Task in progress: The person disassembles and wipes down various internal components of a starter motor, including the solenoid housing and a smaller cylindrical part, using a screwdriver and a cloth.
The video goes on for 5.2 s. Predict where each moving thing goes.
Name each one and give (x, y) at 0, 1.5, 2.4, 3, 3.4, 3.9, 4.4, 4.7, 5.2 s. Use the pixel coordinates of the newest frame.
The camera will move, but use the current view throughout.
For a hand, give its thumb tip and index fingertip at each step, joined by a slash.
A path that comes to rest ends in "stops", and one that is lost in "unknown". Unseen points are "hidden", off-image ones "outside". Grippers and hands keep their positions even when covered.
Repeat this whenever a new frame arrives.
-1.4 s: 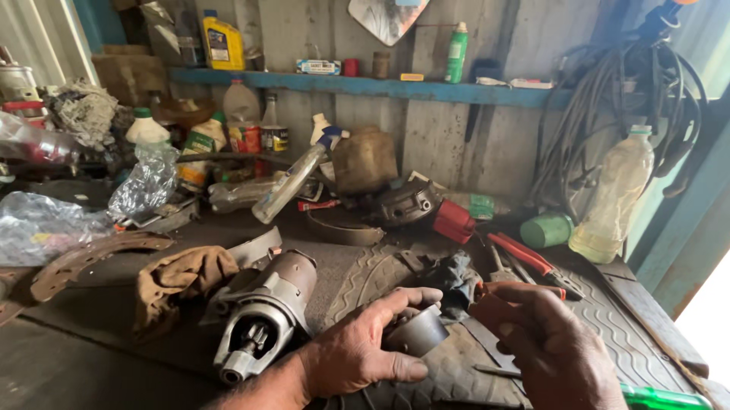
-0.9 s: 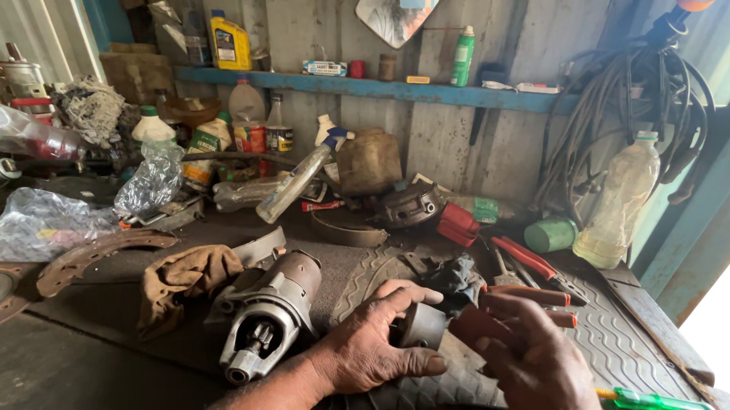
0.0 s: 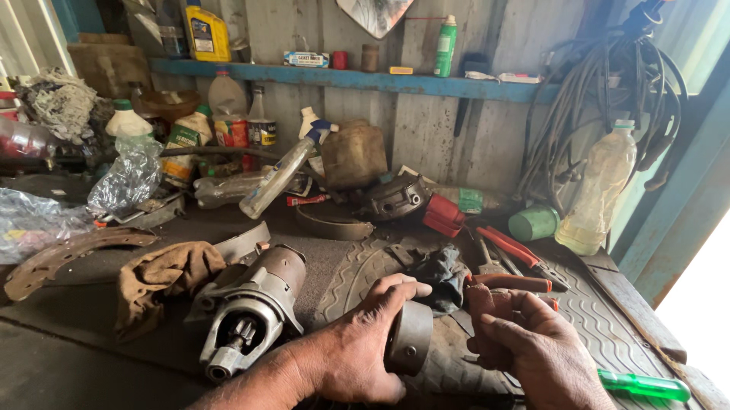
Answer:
cup-shaped metal end cover: (408, 338) (421, 340) (403, 322) (408, 322) (386, 322) (416, 346) (391, 329) (420, 345) (399, 300)
reddish-brown sandpaper piece: (488, 313) (459, 329) (507, 353) (538, 368) stops
dark blue-grey cloth: (439, 274) (439, 274) (439, 274) (465, 262) (412, 336) (433, 324) (411, 312) (431, 308) (481, 307)
left hand: (400, 391)/(426, 286) (435, 392)/(430, 305) (426, 359)/(409, 279) (416, 370)/(412, 281) (397, 353)/(408, 296) (419, 394)/(425, 296) (420, 378)/(421, 316) (431, 393)/(424, 317) (364, 261)/(406, 289)
right hand: (487, 311)/(484, 309) (450, 326)/(450, 327) (536, 349)/(534, 364) (479, 265)/(465, 256) (432, 347)/(440, 327) (439, 303)/(444, 306) (419, 341)/(427, 332) (446, 303)/(458, 309) (514, 294)/(507, 284)

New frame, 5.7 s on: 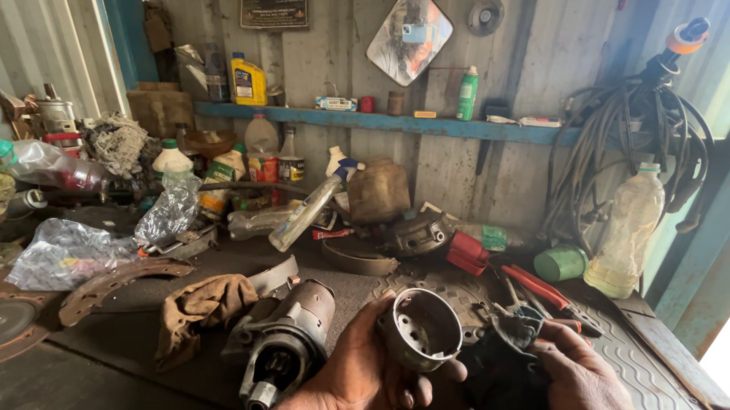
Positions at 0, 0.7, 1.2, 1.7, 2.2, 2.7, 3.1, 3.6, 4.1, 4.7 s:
cup-shaped metal end cover: (422, 329) (426, 340) (429, 345) (429, 348) (430, 356) (434, 350) (430, 338) (436, 333) (446, 344) (444, 362)
dark blue-grey cloth: (505, 355) (491, 369) (572, 357) stops
left hand: (385, 289)/(447, 325) (398, 300)/(435, 334) (407, 301)/(442, 319) (409, 304)/(451, 328) (411, 308)/(453, 340) (418, 321)/(442, 322) (420, 326)/(434, 314) (431, 353)/(438, 303) (464, 393)/(452, 308) outside/(460, 324)
right hand: (539, 345)/(526, 331) (496, 367)/(495, 329) (421, 398)/(433, 320) (420, 408)/(432, 329) outside/(444, 321) (435, 406)/(444, 325) (443, 381)/(452, 341) (452, 382)/(453, 349) (478, 359)/(456, 345) (468, 365)/(464, 345)

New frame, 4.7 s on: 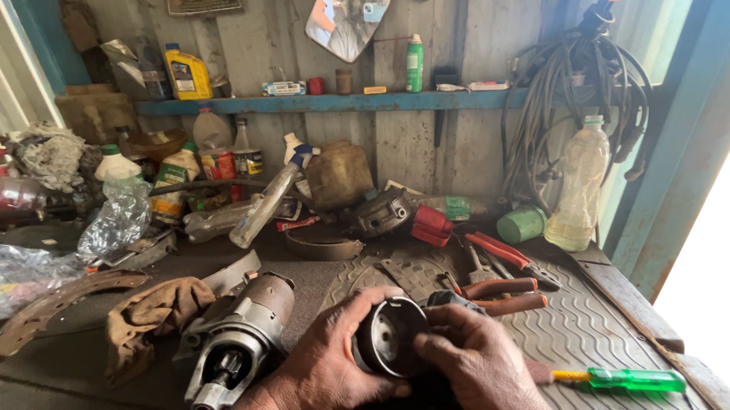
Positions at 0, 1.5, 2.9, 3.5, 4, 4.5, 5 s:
cup-shaped metal end cover: (391, 337) (374, 343) (400, 319) (382, 337) (402, 324) (359, 317) (374, 327)
dark blue-grey cloth: (454, 305) (403, 329) (415, 316) (386, 330) (403, 330) (494, 321) (491, 340)
left hand: (406, 393)/(401, 298) (395, 390)/(396, 304) (386, 322)/(397, 283) (365, 300)/(398, 326) (390, 333)/(400, 294) (322, 284)/(370, 310) (346, 307)/(376, 320)
right hand: (418, 336)/(416, 317) (418, 394)/(394, 363) (400, 334)/(393, 305) (394, 379)/(388, 341) (421, 348)/(399, 325) (526, 273)/(503, 267) (384, 376)/(396, 342)

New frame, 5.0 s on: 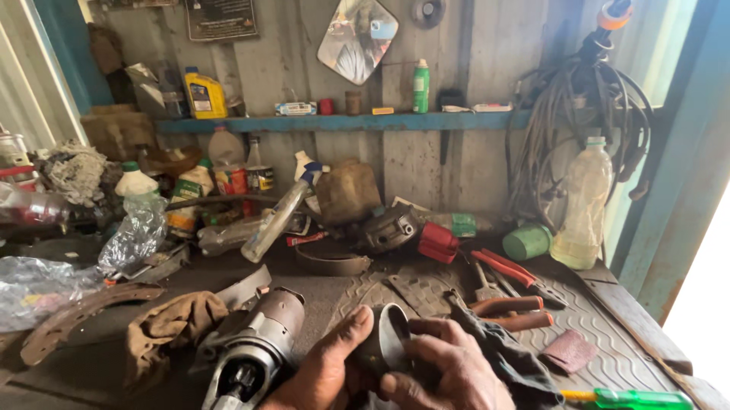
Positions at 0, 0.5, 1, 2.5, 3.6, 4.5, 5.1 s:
cup-shaped metal end cover: (384, 339) (378, 354) (396, 371) (380, 349) (378, 334) (391, 352) (393, 349)
thin grey liner strip: hidden (422, 316) (422, 328) (388, 342) (391, 332) hidden hidden
left hand: (358, 320)/(387, 333) (349, 311)/(405, 338) (381, 328)/(417, 339) (354, 294)/(392, 316) (344, 295)/(377, 293) (372, 343)/(391, 306) (376, 333)/(399, 301)
right hand: (395, 387)/(405, 355) (448, 319)/(433, 308) (436, 332)/(438, 293) (400, 370)/(408, 354) (409, 350)/(394, 335) (408, 345)/(395, 348) (398, 361)/(388, 346)

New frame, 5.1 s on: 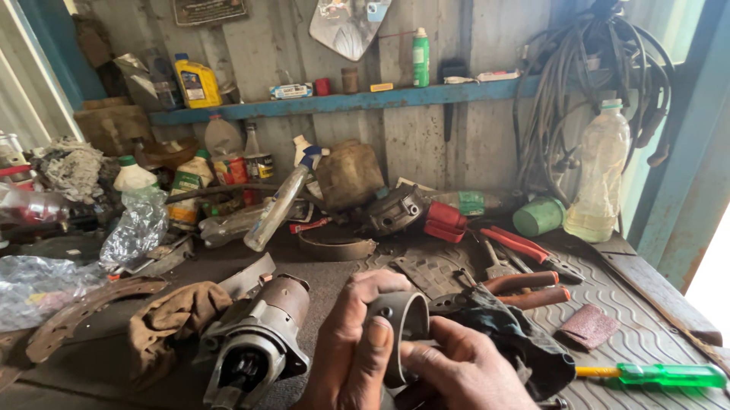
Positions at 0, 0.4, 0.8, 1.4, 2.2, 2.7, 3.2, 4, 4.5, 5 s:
cup-shaped metal end cover: (399, 337) (416, 355) (411, 368) (406, 384) (406, 389) (405, 394) (409, 388) (418, 381) (397, 363) (396, 350)
dark blue-grey cloth: (513, 337) (513, 337) (513, 337) (513, 337) (513, 337) (513, 337) (524, 321) (541, 296) (405, 343) (404, 336)
left hand: (378, 323)/(403, 285) (416, 345)/(415, 301) (404, 349)/(407, 332) (404, 356)/(394, 354) (402, 361)/(392, 355) (392, 371)/(384, 366) (392, 361)/(387, 352) outside/(412, 348) (403, 396)/(408, 320) (402, 408)/(405, 328)
right hand: (406, 349)/(395, 333) (433, 339)/(445, 331) (430, 365)/(436, 341) (425, 367)/(427, 354) (423, 375)/(424, 359) (421, 376)/(431, 366) (435, 352)/(442, 326) (587, 307)/(560, 261) outside/(396, 384) outside/(386, 370)

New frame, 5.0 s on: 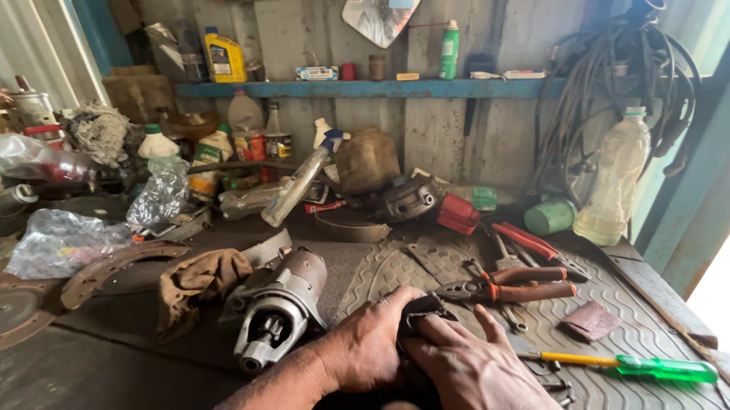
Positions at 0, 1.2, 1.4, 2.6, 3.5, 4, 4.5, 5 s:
dark blue-grey cloth: (424, 313) (425, 314) (441, 319) (467, 333) (483, 314) (482, 314) (483, 313) (477, 309)
left hand: (421, 376)/(426, 306) (418, 375)/(426, 301) (437, 383)/(426, 309) (428, 365)/(427, 282) (432, 361)/(422, 284) (422, 364)/(422, 281) (432, 363)/(422, 285) (435, 360)/(420, 290)
right hand: (416, 396)/(403, 344) (438, 376)/(407, 343) (464, 316)/(446, 302) (476, 352)/(480, 337) (387, 395)/(417, 313) (383, 397)/(407, 318) (400, 397)/(410, 318) (387, 382)/(422, 281)

